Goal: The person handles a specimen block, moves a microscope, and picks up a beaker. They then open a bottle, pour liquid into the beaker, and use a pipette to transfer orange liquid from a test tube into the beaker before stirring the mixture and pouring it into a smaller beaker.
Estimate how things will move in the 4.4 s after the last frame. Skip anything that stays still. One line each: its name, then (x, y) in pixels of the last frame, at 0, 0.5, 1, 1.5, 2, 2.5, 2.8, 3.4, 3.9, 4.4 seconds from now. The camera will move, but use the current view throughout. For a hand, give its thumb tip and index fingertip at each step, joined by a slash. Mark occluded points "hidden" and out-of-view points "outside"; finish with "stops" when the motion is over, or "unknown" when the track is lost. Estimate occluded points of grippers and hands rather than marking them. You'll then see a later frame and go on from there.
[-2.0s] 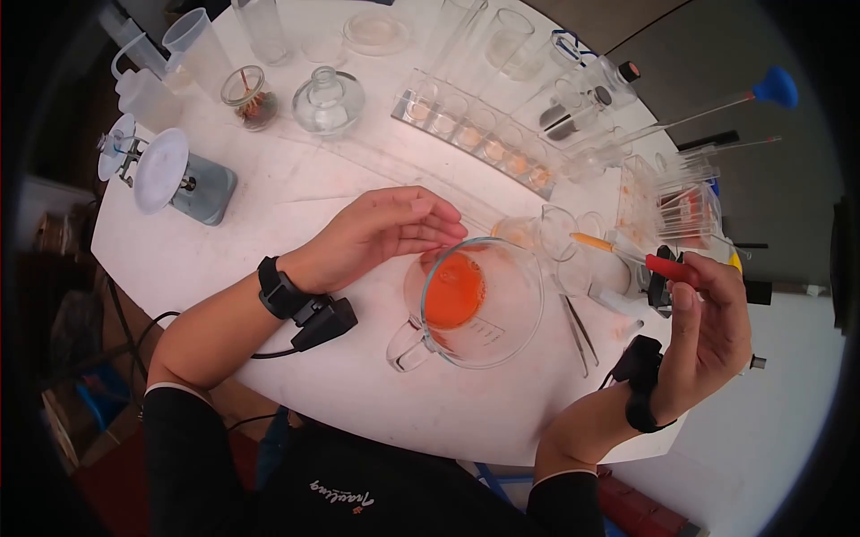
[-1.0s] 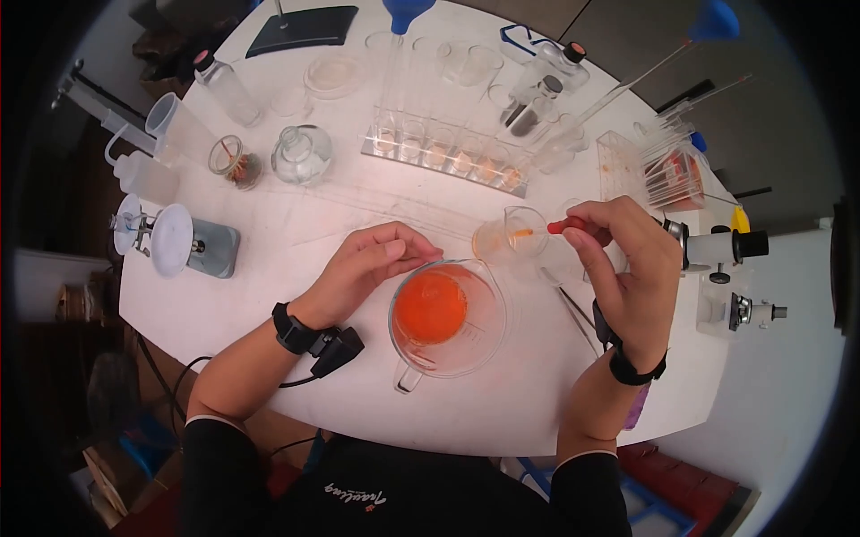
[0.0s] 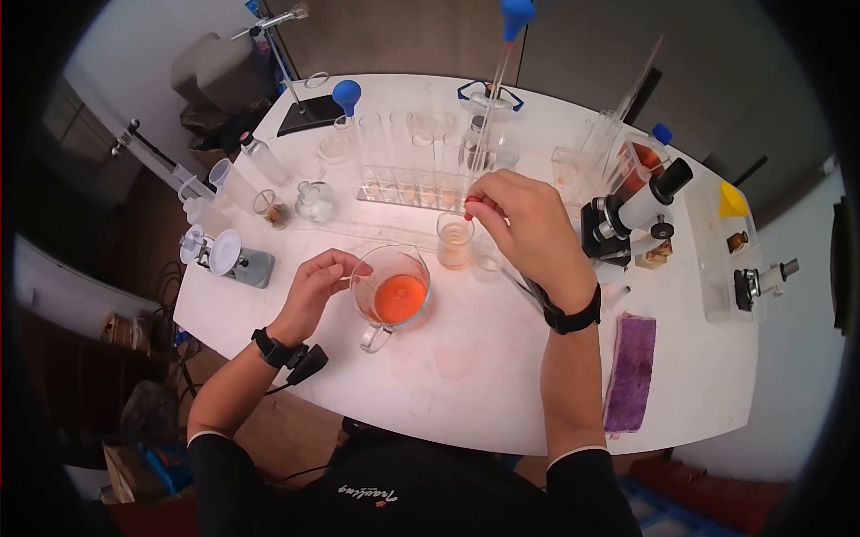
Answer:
glass dropper with red rubber bulb: (468, 217) (463, 216) (461, 221) (460, 200) (370, 280) (363, 286) (378, 274) (480, 207) (443, 210) (446, 204)
left hand: (339, 266)/(359, 266) (250, 299)/(268, 293) (357, 221)/(371, 225) (363, 218)/(375, 223) (362, 223)/(373, 229) (366, 226)/(378, 231) stops
right hand: (474, 205)/(480, 203) (473, 207)/(480, 199) (471, 216)/(479, 207) (488, 201)/(490, 182) (384, 292)/(379, 275) (375, 291)/(370, 279) (397, 288)/(390, 266) (507, 202)/(522, 175) (462, 207)/(459, 194) (467, 201)/(466, 185)

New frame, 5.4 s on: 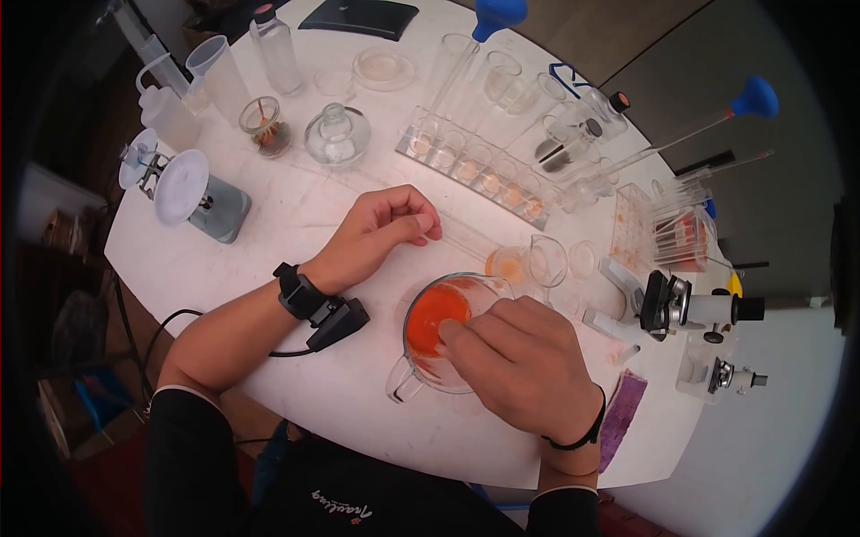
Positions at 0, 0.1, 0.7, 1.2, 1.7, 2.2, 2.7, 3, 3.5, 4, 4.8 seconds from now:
glass dropper with red rubber bulb: (438, 341) (438, 341) (632, 306) (582, 266) (609, 269) (451, 349) (444, 335) (499, 327) (616, 267) (591, 267) (466, 340)
right hand: (467, 357)/(460, 336) (465, 355)/(460, 335) (671, 331)/(691, 298) (616, 272)/(624, 256) (645, 285)/(662, 264) (480, 365)/(474, 342) (475, 350)/(467, 330) (523, 356)/(540, 324) (653, 284)/(664, 264) (628, 271)/(634, 258) (490, 362)/(494, 344)

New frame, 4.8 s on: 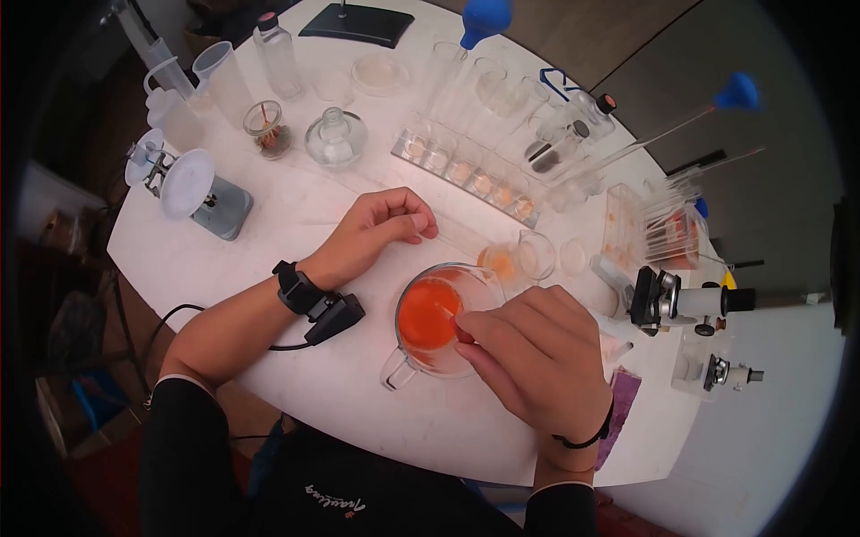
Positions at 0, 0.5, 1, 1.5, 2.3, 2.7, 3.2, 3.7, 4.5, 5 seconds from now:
glass dropper with red rubber bulb: (456, 324) (506, 317) (567, 337) (552, 324) (495, 290) (608, 302) (588, 261) (627, 272) (522, 367) (539, 355)
glass measuring jug with handle: (446, 317) (446, 317) (455, 298) (462, 291) (467, 278) (474, 281) (459, 269) (437, 264) (490, 342) (490, 342)
left hand: (423, 219)/(433, 227) (411, 388)/(380, 320) (418, 365)/(401, 385) (416, 291)/(355, 298) (443, 261)/(392, 241) (442, 261)/(398, 244) (410, 237)/(384, 231) (376, 241)/(339, 252) (447, 278)/(424, 297) (461, 186)/(446, 209)
right hand: (479, 346)/(481, 327) (534, 343)/(540, 321) (590, 358)/(608, 342) (572, 348)/(589, 329) (521, 309)/(528, 299) (632, 324)/(652, 301) (610, 273)/(622, 264) (650, 288)/(665, 273) (539, 382)/(546, 369) (499, 368)/(495, 351)

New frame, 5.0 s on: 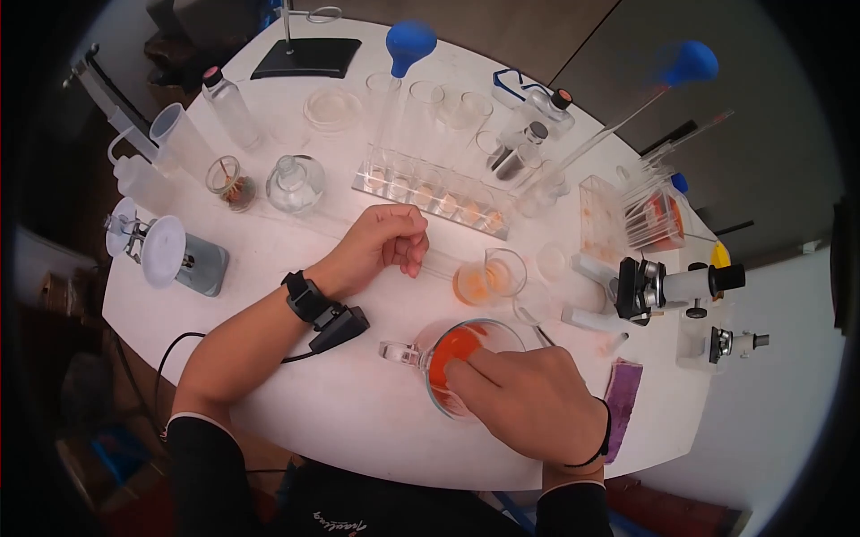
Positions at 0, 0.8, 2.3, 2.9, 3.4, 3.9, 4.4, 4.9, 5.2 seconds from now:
glass dropper with red rubber bulb: (509, 379) (534, 355) (534, 359) (461, 357) (570, 329) (569, 274) (537, 279) (547, 282) (583, 333)
right hand: (476, 392)/(468, 377) (570, 393)/(592, 357) (563, 378)/(573, 358) (489, 369)/(489, 358) (608, 353)/(622, 319) (604, 292)/(611, 270) (567, 289)/(573, 275) (582, 296)/(588, 279) (622, 349)/(637, 319)

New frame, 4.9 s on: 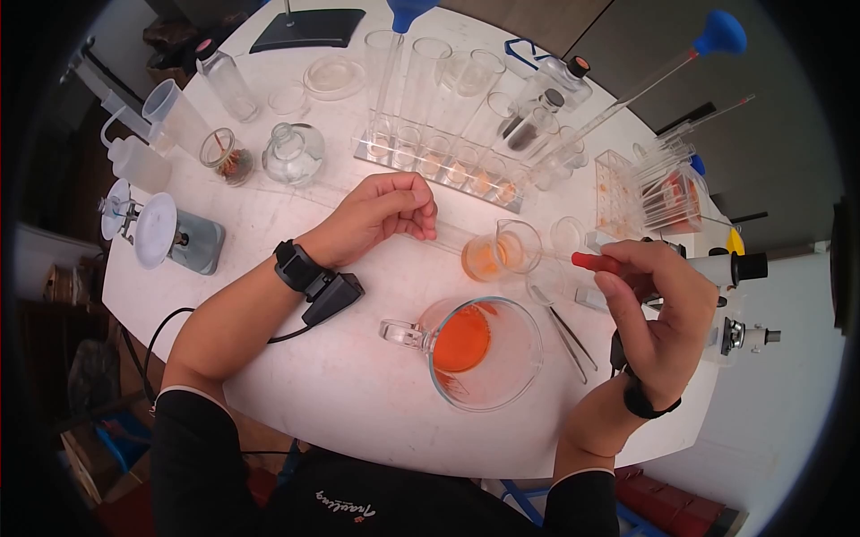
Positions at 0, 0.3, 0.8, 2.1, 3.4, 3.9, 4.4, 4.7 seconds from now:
glass dropper with red rubber bulb: (567, 258) (608, 317) (564, 321) (556, 315) (553, 316) (550, 313) stops
right hand: (606, 275)/(613, 255) (650, 338)/(668, 304) (609, 338)/(618, 315) (601, 333)/(605, 306) (596, 333)/(601, 306) (595, 329)/(599, 305) (590, 330)/(595, 303) (591, 328)/(593, 304)

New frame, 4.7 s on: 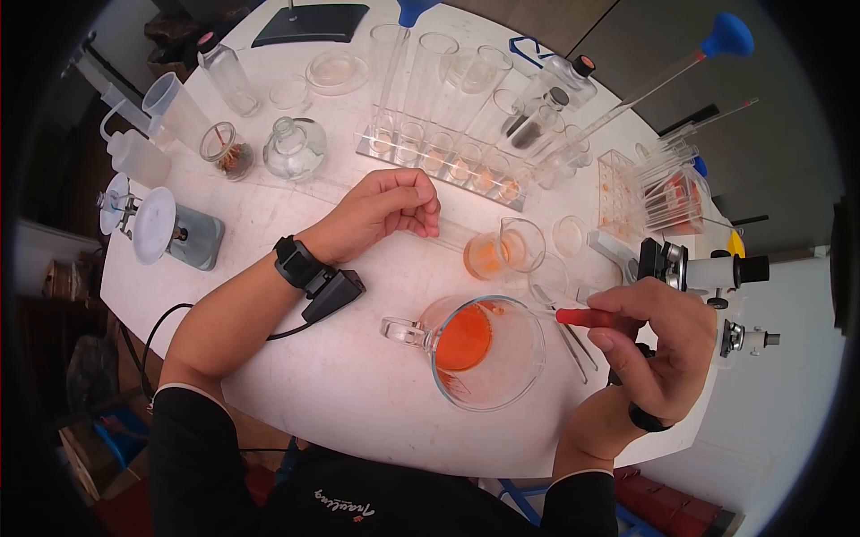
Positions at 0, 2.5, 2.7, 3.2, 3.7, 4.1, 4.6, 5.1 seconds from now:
glass dropper with red rubber bulb: (551, 314) (517, 309) (516, 309) (517, 308) (514, 309) (470, 340) (470, 343) (543, 343)
right hand: (596, 329)/(598, 305) (549, 327)/(555, 303) (547, 327)/(553, 303) (550, 325)/(556, 300) (542, 329)/(550, 307) (502, 352)/(500, 339) (500, 358)/(500, 345) (576, 378)/(597, 343)

